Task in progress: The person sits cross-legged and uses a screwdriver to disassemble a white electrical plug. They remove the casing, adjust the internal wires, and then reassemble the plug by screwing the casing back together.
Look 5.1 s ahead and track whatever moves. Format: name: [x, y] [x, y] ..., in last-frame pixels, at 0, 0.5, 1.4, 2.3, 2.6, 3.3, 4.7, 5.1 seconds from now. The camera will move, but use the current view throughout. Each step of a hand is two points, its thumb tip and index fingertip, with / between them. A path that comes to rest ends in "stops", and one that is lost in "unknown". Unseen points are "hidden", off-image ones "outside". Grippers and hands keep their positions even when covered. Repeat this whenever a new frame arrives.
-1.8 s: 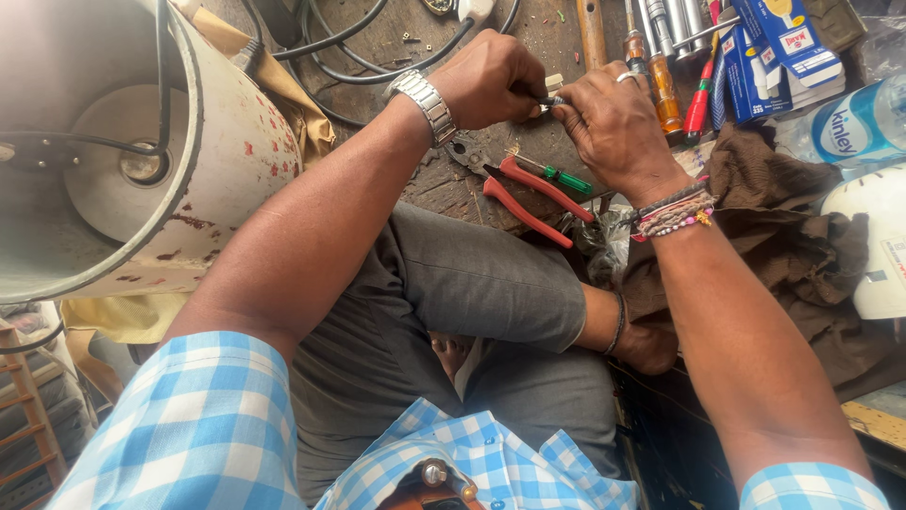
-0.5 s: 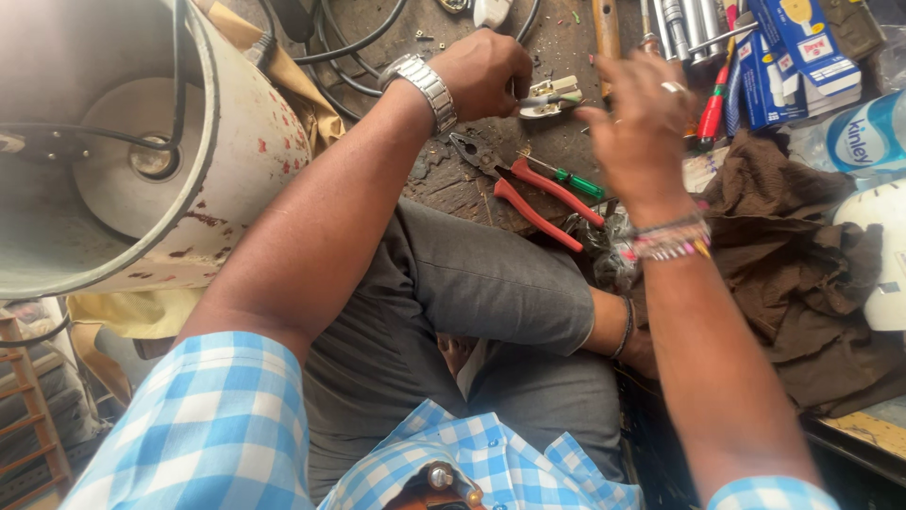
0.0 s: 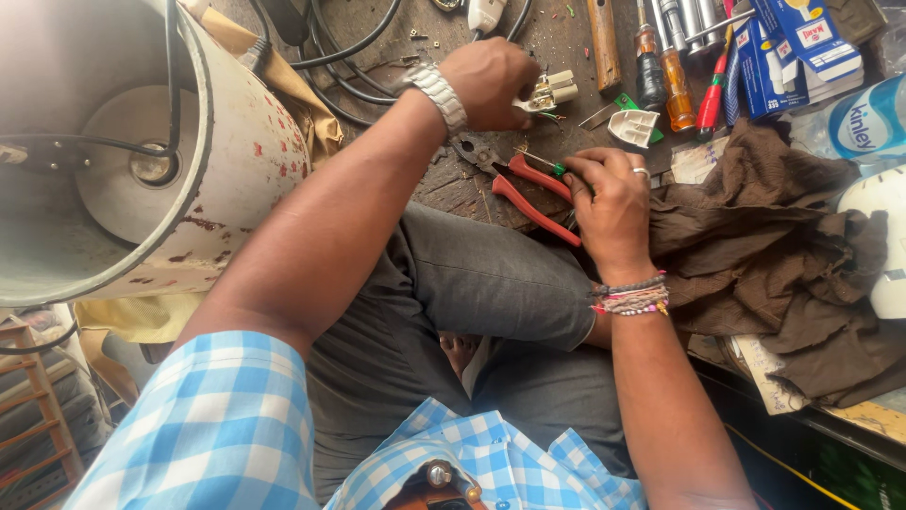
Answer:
black power cable with stripped wires: [371, 96] [370, 92] [390, 100] [373, 96] [372, 96] [369, 93] [363, 91] [357, 85]
left hand: [523, 122]/[517, 97] [530, 91]/[529, 71] [561, 75]/[554, 73] [545, 55]/[545, 33] [548, 55]/[548, 30] [552, 61]/[556, 33] [546, 57]/[544, 71] [540, 42]/[536, 47]
right hand: [566, 175]/[569, 161] [560, 130]/[565, 115] [558, 105]/[556, 106] [552, 80]/[569, 70] [563, 69]/[558, 81] [561, 63]/[576, 52] [565, 70]/[575, 64] [563, 99]/[583, 56]

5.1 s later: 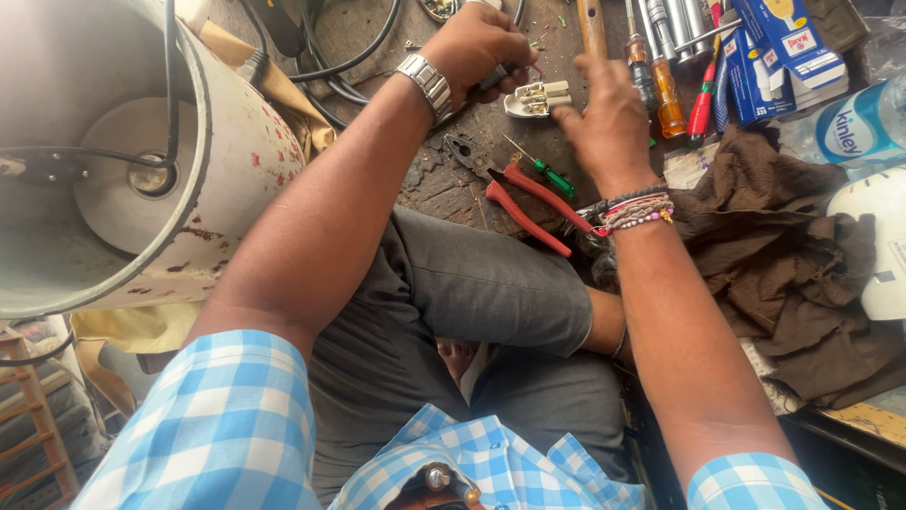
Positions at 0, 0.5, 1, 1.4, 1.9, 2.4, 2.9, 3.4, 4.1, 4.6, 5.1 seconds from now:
white electrical plug body: [537, 99] [537, 99] [547, 85] [550, 64] [540, 69] [537, 67] [539, 59] stops
green-handled screwdriver: [545, 170] [545, 170] [545, 170] [545, 170] [542, 166] [604, 105] [580, 110] stops
black power cable with stripped wires: [354, 96] [381, 111] stops
left hand: [533, 54]/[529, 59] [519, 64]/[513, 62] [539, 68]/[522, 63] [547, 39]/[537, 39] [534, 57]/[526, 39] [539, 50]/[526, 20] [535, 48]/[525, 26] [540, 50]/[530, 29] [544, 53]/[525, 31] stops
right hand: [557, 109]/[576, 66] [582, 72]/[576, 49] [553, 108]/[567, 83] [556, 104]/[576, 75] [548, 176]/[557, 159] [596, 101]/[601, 96] [573, 106]/[580, 99] [582, 101]/[575, 107] [585, 86]/[573, 105] [608, 88]/[579, 114] [586, 93]/[571, 109]

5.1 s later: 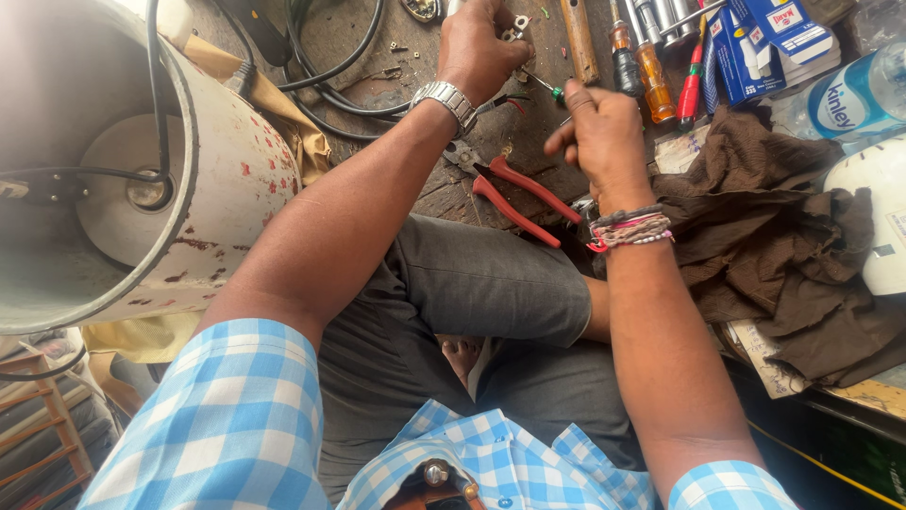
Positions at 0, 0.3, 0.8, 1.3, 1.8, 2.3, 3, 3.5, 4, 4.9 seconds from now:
green-handled screwdriver: [565, 98] [567, 89] [560, 94] [559, 97] [567, 93] [558, 91] [565, 84] [556, 80] [558, 82] [575, 72]
right hand: [572, 81]/[559, 99] [564, 74]/[571, 72] [568, 77]/[561, 98] [564, 79]/[558, 103] [561, 79]/[565, 81] [562, 70]/[556, 100] [554, 84]/[559, 69] [555, 70]/[572, 47] [550, 79]/[553, 71] [567, 66]/[577, 60]

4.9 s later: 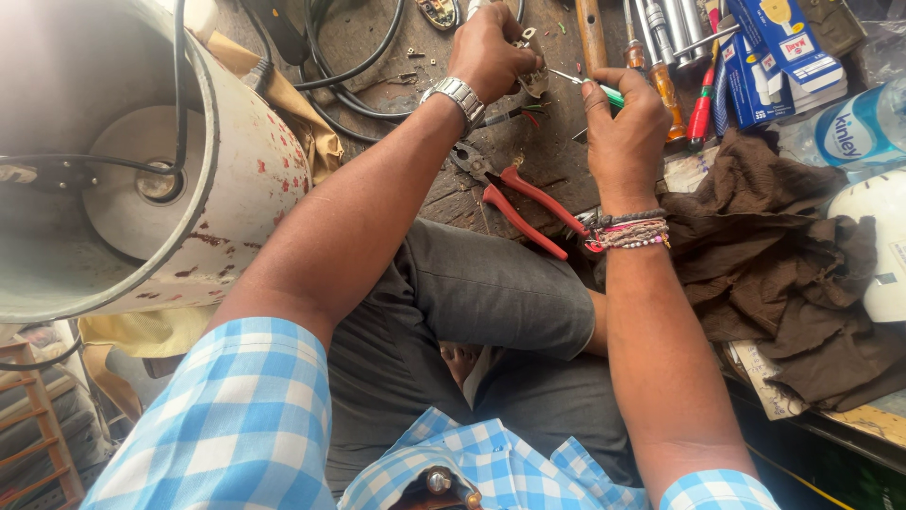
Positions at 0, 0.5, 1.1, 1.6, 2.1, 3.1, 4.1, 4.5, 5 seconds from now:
green-handled screwdriver: [595, 88] [592, 84] [586, 86] [589, 86] [588, 84] [586, 101] [580, 94] stops
right hand: [586, 82]/[596, 77] [584, 83]/[594, 72] [587, 75]/[596, 78] [594, 73]/[599, 60] [583, 88]/[590, 75] [577, 87]/[580, 94] [578, 83]/[588, 81] [574, 85]/[583, 82] [573, 89]/[582, 65]

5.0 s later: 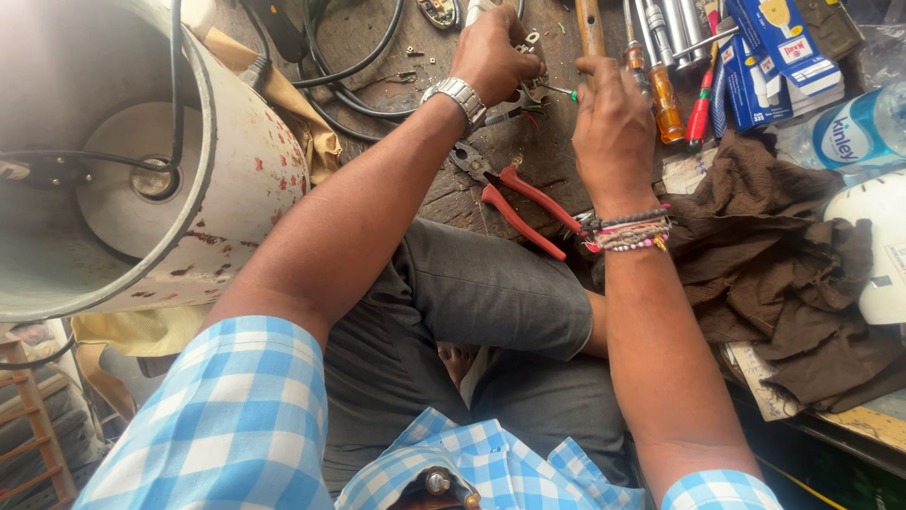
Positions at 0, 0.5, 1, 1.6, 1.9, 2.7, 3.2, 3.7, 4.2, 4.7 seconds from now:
white electrical plug body: [534, 69] [535, 68] [535, 72] [563, 89] [562, 74] [527, 72] [534, 81] [527, 90] [527, 83] [525, 78]
green-handled screwdriver: [578, 96] [580, 91] [566, 107] [592, 145] [593, 150] [599, 140] [582, 164] stops
left hand: [538, 63]/[521, 39] [538, 61]/[520, 38] [541, 64]/[522, 43] [561, 98]/[571, 63] [557, 84]/[565, 52] [535, 53]/[527, 33] [532, 72]/[536, 41] [511, 63]/[520, 49] [504, 78]/[531, 41] [526, 83]/[516, 51]
right hand: [575, 89]/[584, 65] [574, 92]/[587, 65] [565, 109]/[571, 88] [599, 146]/[603, 137] [599, 150]/[605, 140] [582, 147]/[589, 137] [512, 173]/[521, 166] [482, 197]/[500, 175] [513, 130]/[520, 120] [504, 120]/[508, 109]

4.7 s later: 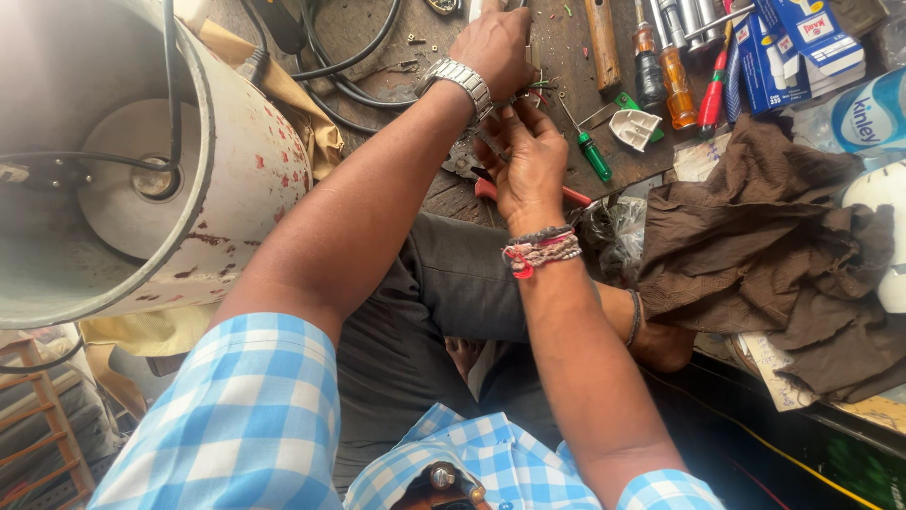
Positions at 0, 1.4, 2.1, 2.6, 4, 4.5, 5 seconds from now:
white electrical plug body: [528, 64] [542, 43] [548, 47] [545, 56] [550, 65] [548, 65] [537, 46]
black power cable with stripped wires: [384, 103] [366, 111] [355, 114] [366, 114] stops
left hand: [529, 69]/[519, 36] [556, 19]/[550, 18] [555, 22]/[550, 23] [554, 48]/[563, 13] [575, 55]/[569, 52] [573, 54]/[567, 50] [556, 6]/[553, 15]
right hand: [507, 109]/[510, 98] [557, 69]/[547, 72] [540, 81]/[560, 70] [549, 87]/[588, 60] [579, 72]/[568, 74] [581, 67]/[572, 65] [525, 93]/[546, 85]

